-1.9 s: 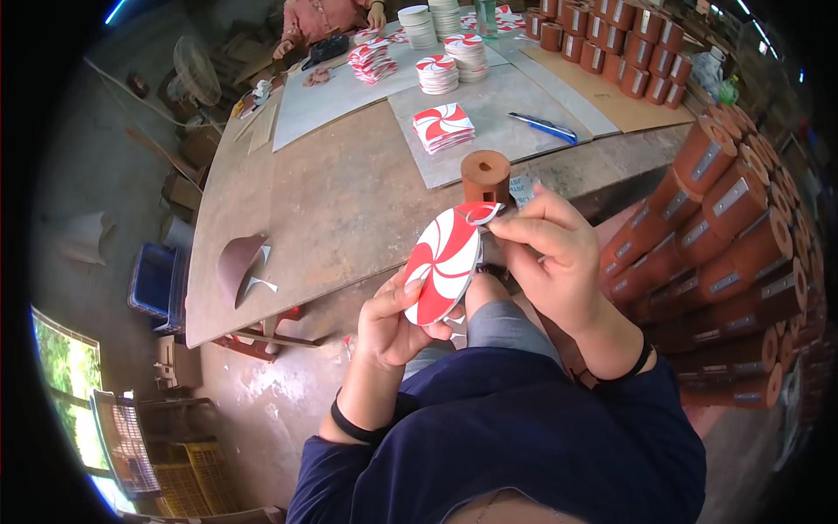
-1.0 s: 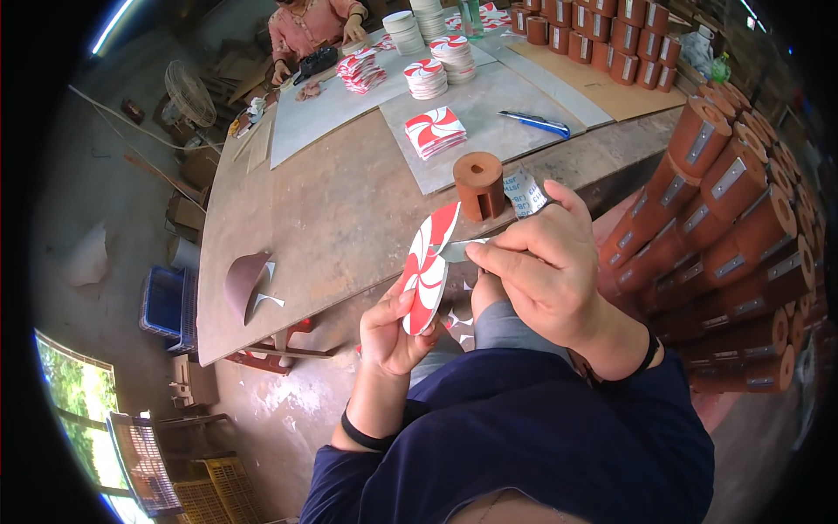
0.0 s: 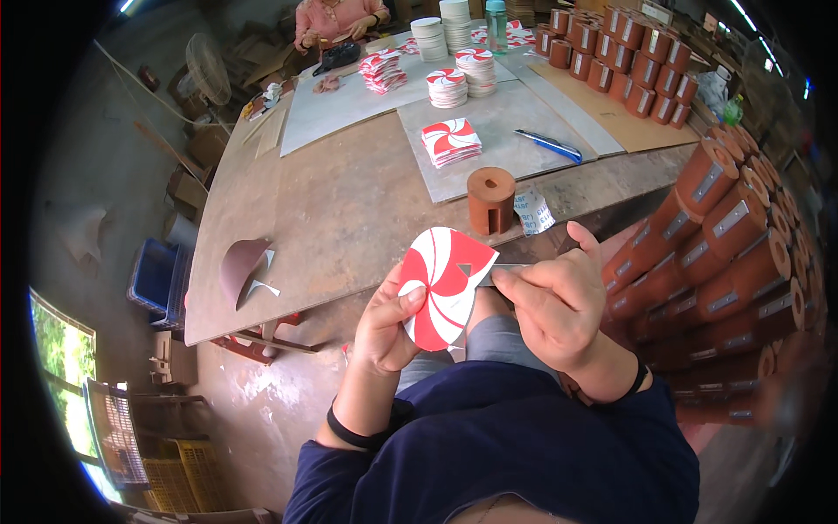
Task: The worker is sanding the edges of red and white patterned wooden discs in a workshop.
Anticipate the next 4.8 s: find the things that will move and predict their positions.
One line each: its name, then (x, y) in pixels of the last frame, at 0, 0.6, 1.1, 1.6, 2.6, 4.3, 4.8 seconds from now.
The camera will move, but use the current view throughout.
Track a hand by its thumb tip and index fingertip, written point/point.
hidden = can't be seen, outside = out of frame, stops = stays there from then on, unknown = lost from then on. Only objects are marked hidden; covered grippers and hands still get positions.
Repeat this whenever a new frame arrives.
red and white swirl disc: (440, 287) (447, 295) (454, 314) (454, 316) (449, 330) (455, 286) (435, 246)
flat metal blade: (498, 272) (504, 283) (499, 278) (519, 268) (510, 322) (555, 235) (550, 231)
left hand: (420, 290)/(433, 252) (428, 298)/(437, 262) (435, 317)/(438, 272) (436, 321)/(443, 272) (431, 336)/(439, 295) (450, 299)/(432, 250) (407, 243)/(424, 235)
right hand: (512, 289)/(504, 276) (519, 295)/(510, 284) (524, 291)/(512, 283) (539, 276)/(531, 272) (514, 317)/(502, 338) (564, 250)/(565, 242) (557, 247)/(560, 235)

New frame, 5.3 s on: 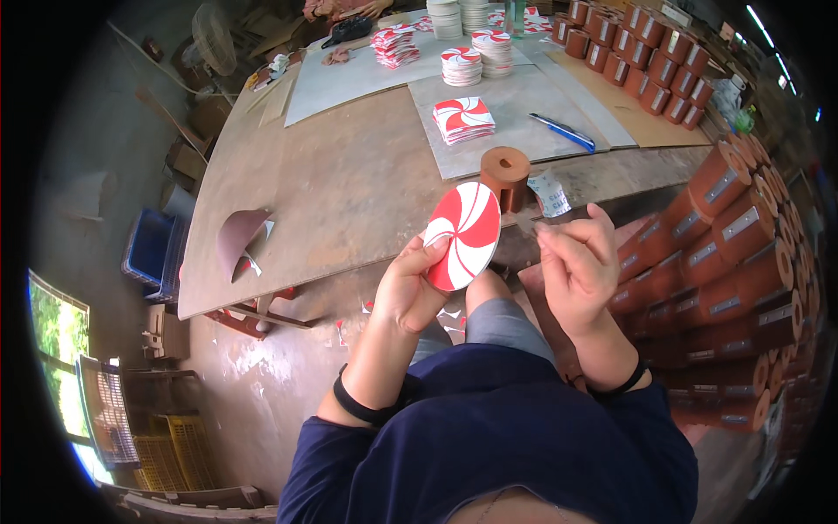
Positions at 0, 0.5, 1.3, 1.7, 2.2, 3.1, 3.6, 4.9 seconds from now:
red and white swirl disc: (462, 236) (462, 242) (489, 259) (470, 242) (457, 243) stops
flat metal blade: (529, 227) (511, 226) (529, 199) (503, 270) (514, 235) (504, 263) (503, 258) (502, 255)
left hand: (433, 232)/(452, 218) (439, 240)/(462, 227) (473, 265)/(490, 235) (455, 251)/(460, 225) (445, 246)/(450, 226) (440, 250)/(450, 231) (439, 252)/(449, 230) (446, 253)/(449, 225)
right hand: (547, 241)/(541, 233) (538, 242)/(526, 230) (553, 228)/(546, 213) (515, 284)/(508, 274) (527, 257)/(518, 247) (512, 280)/(503, 268) (509, 276)/(499, 264) (517, 271)/(509, 260)

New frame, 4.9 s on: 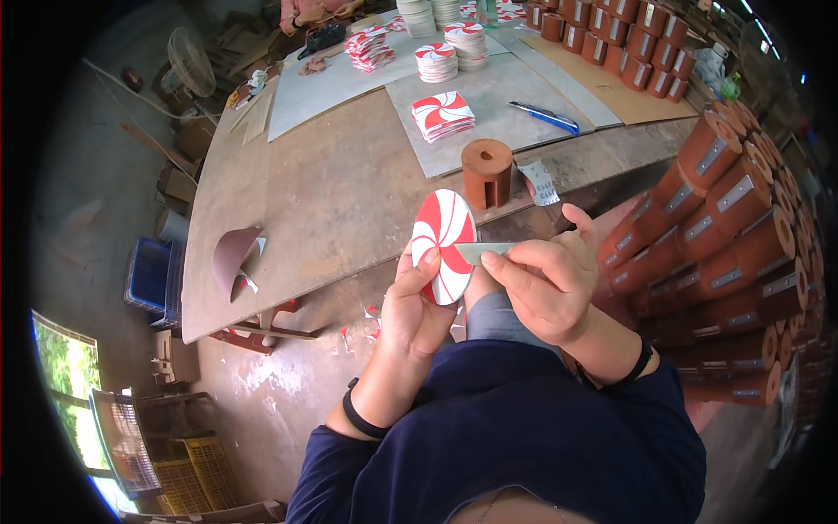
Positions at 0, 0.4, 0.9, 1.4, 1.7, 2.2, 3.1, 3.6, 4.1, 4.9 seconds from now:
red and white swirl disc: (444, 246) (448, 250) (455, 254) (449, 252) (459, 261) (460, 268) (454, 247) (461, 242) (454, 234) (473, 278)
flat metal blade: (486, 252) (489, 237) (495, 232) (495, 255) (496, 233) (502, 239) (553, 233) (558, 209) (514, 221) (500, 242)
left hand: (432, 253)/(434, 225) (437, 256)/(438, 225) (443, 258)/(442, 224) (438, 258)/(437, 224) (449, 264)/(446, 223) (449, 272)/(445, 226) (453, 254)/(415, 206) (449, 248)/(435, 216) (438, 239)/(438, 218) (455, 269)/(471, 236)
right hand: (504, 266)/(492, 256) (507, 256)/(500, 246) (513, 252)/(505, 241) (508, 271)/(499, 263) (514, 255)/(505, 247) (523, 257)/(515, 247) (556, 236)/(547, 213) (560, 210)/(552, 188) (513, 235)/(510, 212) (515, 254)/(506, 242)

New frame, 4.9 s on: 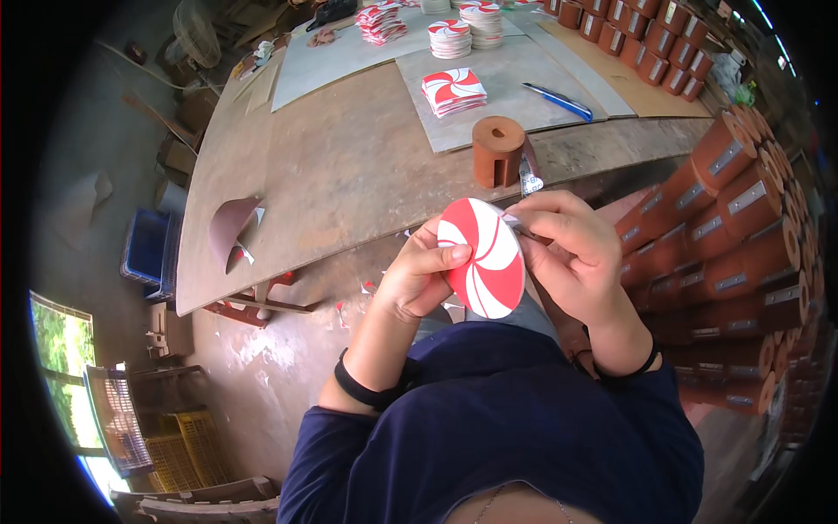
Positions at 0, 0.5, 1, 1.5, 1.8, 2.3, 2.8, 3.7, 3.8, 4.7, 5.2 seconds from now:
red and white swirl disc: (481, 257) (448, 228) (449, 227) (449, 229) (448, 231) (450, 234) (448, 235) (449, 234) (449, 234) (461, 258) (468, 271)
flat metal blade: (513, 220) (492, 254) (502, 246) (500, 235) (502, 247) (491, 236) (492, 229) (506, 255) (505, 253) (527, 255) (520, 241)
left hand: (462, 246)/(480, 213) (429, 222)/(442, 181) (424, 228)/(445, 191) (426, 231)/(444, 192) (433, 232)/(441, 191) (431, 232)/(442, 191) (430, 233)/(440, 195) (426, 233)/(446, 192) (426, 231)/(444, 193) (444, 248)/(453, 192) (450, 260)/(455, 204)
right hand: (527, 235)/(520, 220) (505, 265)/(501, 261) (502, 267)/(493, 260) (501, 255)/(490, 249) (505, 262)/(497, 255) (502, 255)/(493, 242) (506, 249)/(498, 235) (508, 275)/(496, 270) (506, 273)/(494, 269) (536, 270)/(527, 267) (530, 267)/(523, 251)

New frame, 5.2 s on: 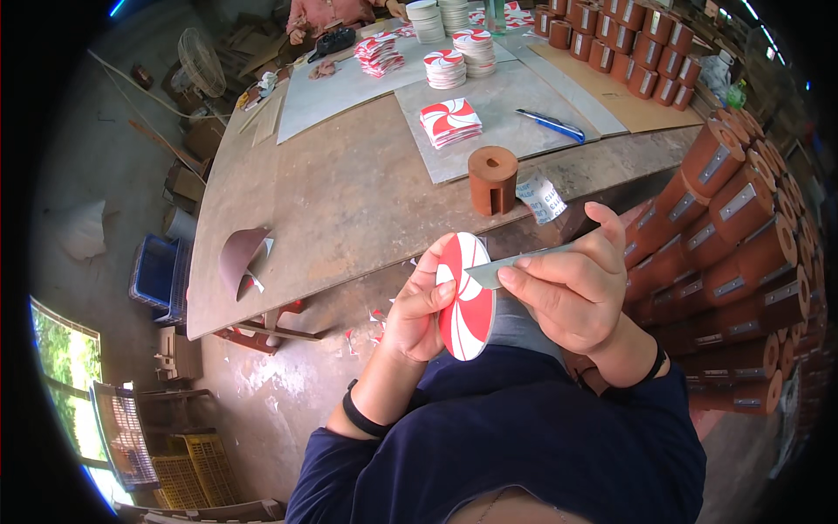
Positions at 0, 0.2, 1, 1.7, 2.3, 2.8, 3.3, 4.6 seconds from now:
red and white swirl disc: (465, 296) (463, 296) (461, 299) (469, 309) (451, 270) (447, 250) (454, 259) (454, 260)
flat metal blade: (508, 266) (515, 277) (520, 280) (501, 257) (549, 226) (547, 221) (529, 220) (486, 262)
left hand: (447, 286)/(451, 234) (448, 287)/(455, 235) (446, 293)/(456, 237) (449, 293)/(457, 242) (437, 274)/(437, 231) (428, 256)/(427, 226) (444, 264)/(434, 219) (434, 264)/(447, 227)
right hand: (519, 289)/(510, 275) (525, 293)/(517, 288) (538, 289)/(528, 290) (529, 279)/(517, 267) (556, 244)/(554, 232) (545, 230)/(549, 211) (533, 240)/(536, 229) (509, 280)/(498, 272)

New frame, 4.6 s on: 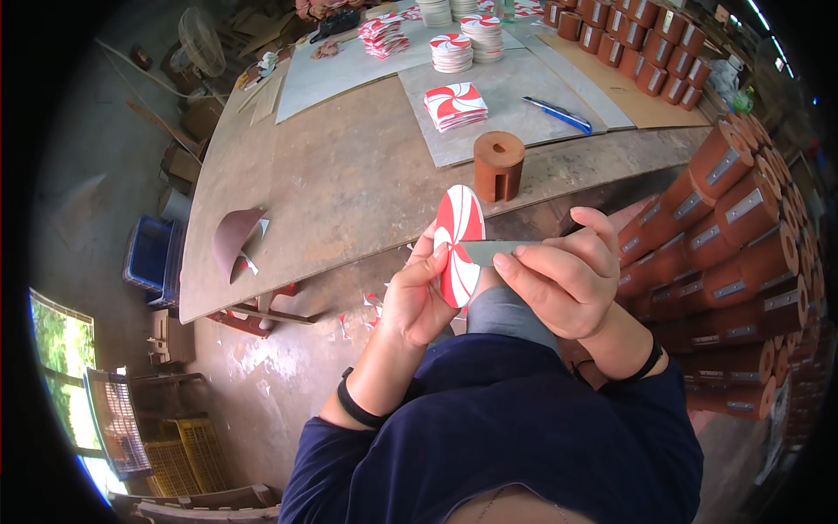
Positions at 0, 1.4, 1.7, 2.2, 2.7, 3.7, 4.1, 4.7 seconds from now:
flat metal blade: (495, 250) (496, 261) (499, 251) (503, 247) (504, 237) (503, 249) (504, 248) (511, 239)
right hand: (518, 270)/(508, 261) (514, 281)/(500, 277) (512, 275)/(504, 265) (522, 269)/(512, 259) (522, 260)/(513, 250) (525, 271)/(518, 262) (525, 268)/(518, 259) (535, 259)/(531, 253)

